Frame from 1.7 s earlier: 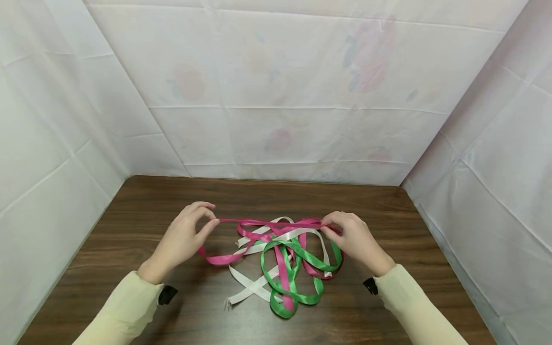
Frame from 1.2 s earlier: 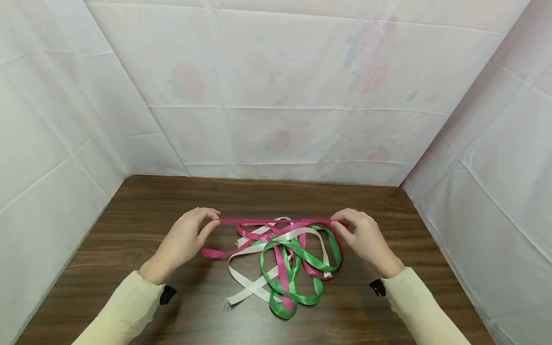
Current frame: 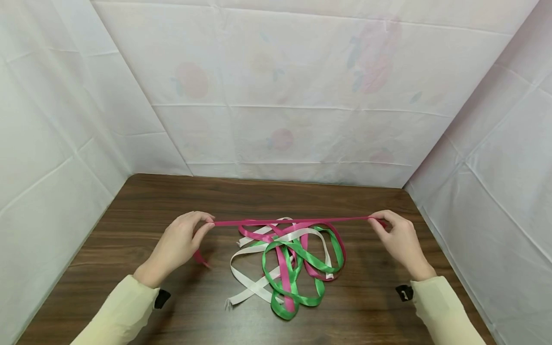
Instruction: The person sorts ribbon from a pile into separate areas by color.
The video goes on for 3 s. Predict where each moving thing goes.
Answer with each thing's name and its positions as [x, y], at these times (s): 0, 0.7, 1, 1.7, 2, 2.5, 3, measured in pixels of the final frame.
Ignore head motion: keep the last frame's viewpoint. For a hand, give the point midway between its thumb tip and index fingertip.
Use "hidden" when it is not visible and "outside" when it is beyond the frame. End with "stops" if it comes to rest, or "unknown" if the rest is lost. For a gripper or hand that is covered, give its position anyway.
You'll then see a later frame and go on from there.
pink satin ribbon: [279, 221] [286, 221] [286, 218] [283, 208] [282, 204] [282, 199] [281, 197]
left hand: [205, 226] [190, 226] [187, 222] [187, 205] [187, 200] [192, 197] [197, 194]
right hand: [364, 221] [373, 221] [371, 220] [365, 212] [362, 208] [357, 202] [350, 201]

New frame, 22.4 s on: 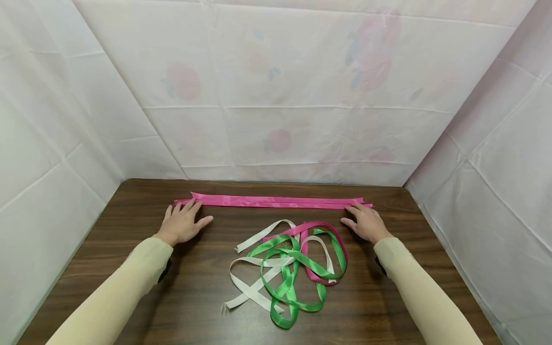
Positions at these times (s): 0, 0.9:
left hand: [198, 210] [212, 204]

